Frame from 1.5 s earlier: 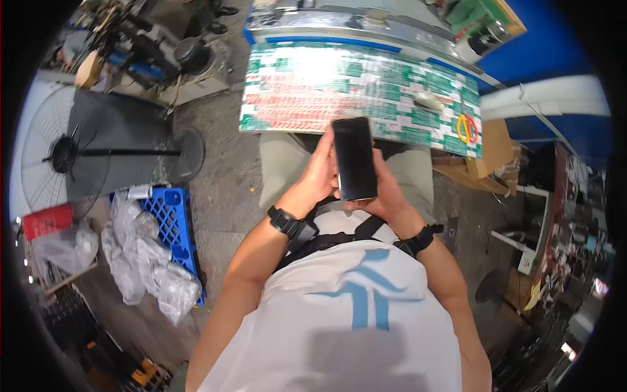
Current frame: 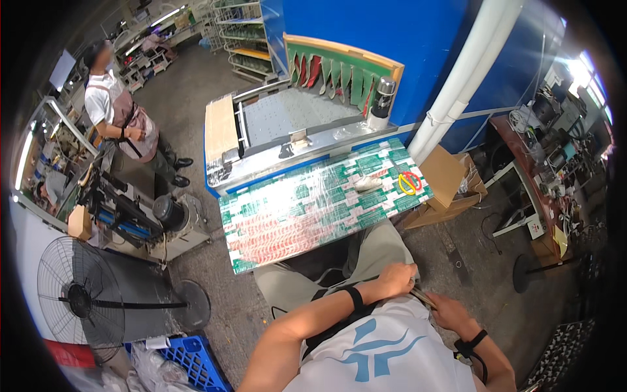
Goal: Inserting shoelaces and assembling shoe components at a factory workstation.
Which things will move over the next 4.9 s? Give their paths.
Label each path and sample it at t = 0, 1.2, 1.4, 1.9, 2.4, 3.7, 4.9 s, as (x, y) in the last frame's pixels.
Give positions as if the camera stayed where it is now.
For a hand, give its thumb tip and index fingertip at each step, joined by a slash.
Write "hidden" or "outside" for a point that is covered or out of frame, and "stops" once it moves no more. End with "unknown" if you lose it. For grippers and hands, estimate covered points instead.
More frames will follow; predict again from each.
black smartphone: (423, 297) (414, 293) (417, 278) (426, 288) (431, 294) (430, 290) (425, 285)
left hand: (408, 282)/(406, 276) (406, 280)/(404, 273) (401, 278)/(398, 271) (413, 282)/(413, 276) (415, 275)/(415, 267) (413, 275)/(413, 269) (415, 284)/(413, 278)
right hand: (435, 312)/(427, 294) (424, 305)/(415, 288) (429, 296)/(427, 280) (434, 298)/(430, 281) (441, 305)/(433, 290) (442, 299)/(431, 284) (419, 295)/(418, 273)

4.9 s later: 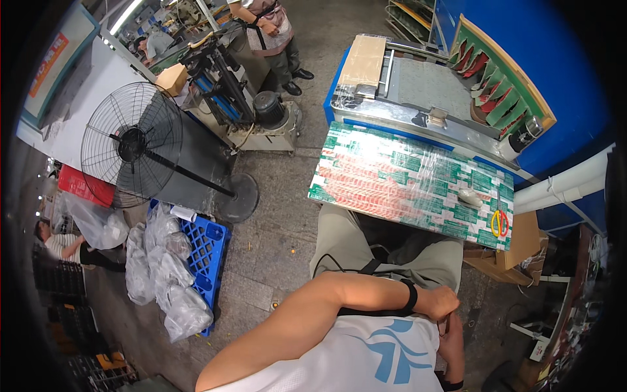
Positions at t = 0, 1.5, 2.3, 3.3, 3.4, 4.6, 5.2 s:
brown lace-up shoe: hidden (466, 100) (466, 100) (466, 100) (466, 100) (465, 106) (415, 188)
left hand: (441, 316)/(443, 309) (444, 324)/(448, 319) (438, 331)/(440, 327) (367, 176)/(364, 157) (366, 179)/(363, 159) (367, 183)/(365, 159) (392, 181)/(389, 172)
right hand: (437, 327)/(451, 308) (439, 322)/(444, 315) (437, 318)/(444, 315) (466, 162)/(466, 159) (464, 142)/(466, 138) (462, 120)/(471, 112) (426, 210)/(430, 201)

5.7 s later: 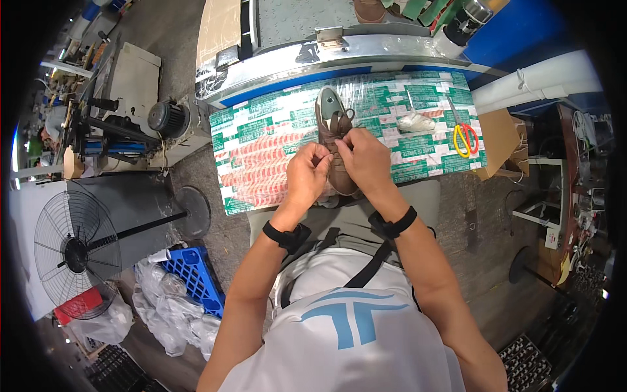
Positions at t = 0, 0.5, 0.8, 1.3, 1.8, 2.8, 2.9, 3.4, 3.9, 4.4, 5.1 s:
left hand: (328, 156)/(324, 157) (332, 166)/(334, 160) (321, 149)/(331, 149) (314, 168)/(321, 158) (327, 143)/(334, 133) (337, 145)/(338, 135) (338, 144)/(339, 134) (329, 145)/(329, 136) (336, 140)/(337, 132) (340, 148)/(338, 141) (267, 94)/(275, 85)
right hand: (336, 143)/(348, 143) (314, 199)/(320, 199) (330, 227)/(339, 222) (351, 139)/(353, 128) (369, 126)/(366, 124) (352, 143)/(350, 136) (353, 144)/(350, 136) (344, 141)/(347, 135) (352, 142)/(352, 135) (350, 142)/(346, 135) (435, 90)/(432, 84)

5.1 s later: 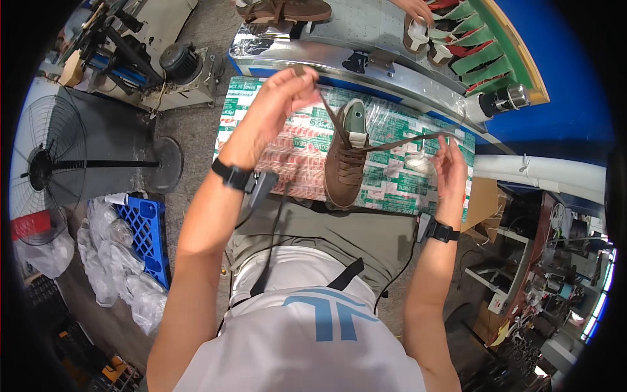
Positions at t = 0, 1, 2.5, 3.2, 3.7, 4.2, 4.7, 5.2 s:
metal hook tool with white wrapped handle: (419, 163) (402, 195) (360, 187) (374, 194) (373, 188) (370, 190) (374, 195) (384, 189)
left hand: (314, 84)/(321, 79) (371, 161)/(371, 135) (346, 134)/(338, 108) (340, 135)/(340, 107) (349, 139)/(345, 110) (361, 146)/(350, 100) (363, 142)/(365, 104) (361, 139)/(365, 107)
right hand: (451, 145)/(449, 137) (400, 209)/(409, 188) (342, 193)/(361, 158) (356, 207)/(362, 178) (359, 189)/(377, 156) (358, 193)/(378, 160) (356, 199)/(378, 166) (371, 186)/(394, 162)

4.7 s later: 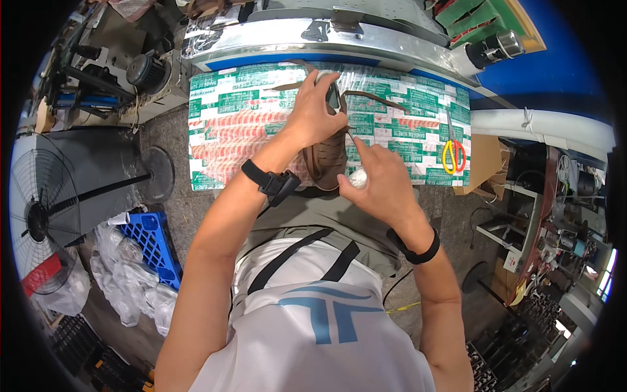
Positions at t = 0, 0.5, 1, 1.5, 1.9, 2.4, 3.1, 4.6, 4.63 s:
metal hook tool with white wrapped handle: (359, 174) (370, 164) (374, 174) (403, 224) (356, 179) (356, 175) (374, 203) (343, 178) (345, 177)
left hand: (339, 116)/(334, 74) (337, 113)/(335, 77) (331, 113)/(334, 76) (329, 113)/(332, 77) (327, 116)/(332, 89) (333, 115)/(330, 80) (334, 115)/(334, 82) stops
right hand: (341, 182)/(359, 141) (355, 163)/(377, 133) (357, 178)/(370, 141) (388, 231)/(396, 199) (341, 184)/(350, 151) (339, 178)/(354, 142) (357, 209)/(370, 169) (328, 184)/(337, 143) (327, 182)/(336, 142)

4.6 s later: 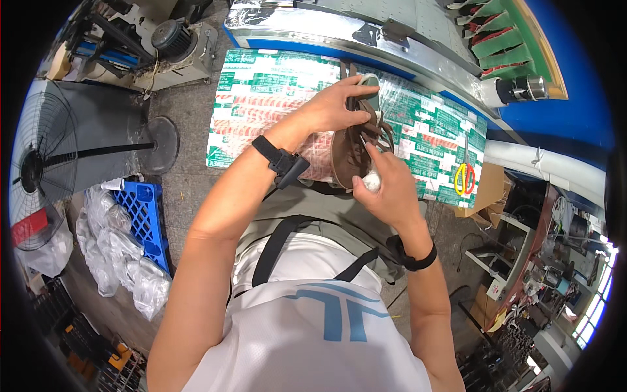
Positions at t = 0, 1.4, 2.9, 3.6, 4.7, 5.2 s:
brown lace-up shoe: (354, 135) (358, 133) outside outside hidden hidden
metal hook tool with white wrapped handle: (371, 179) (410, 150) (403, 150) (405, 151) (410, 148) (410, 149)
left hand: (365, 120)/(377, 90) (368, 142)/(350, 105) (273, 92)/(272, 68) (280, 91)/(274, 68) stops
right hand: (353, 181)/(370, 144) (402, 144)/(428, 128) (397, 144)/(426, 127) (399, 144)/(426, 126) stops

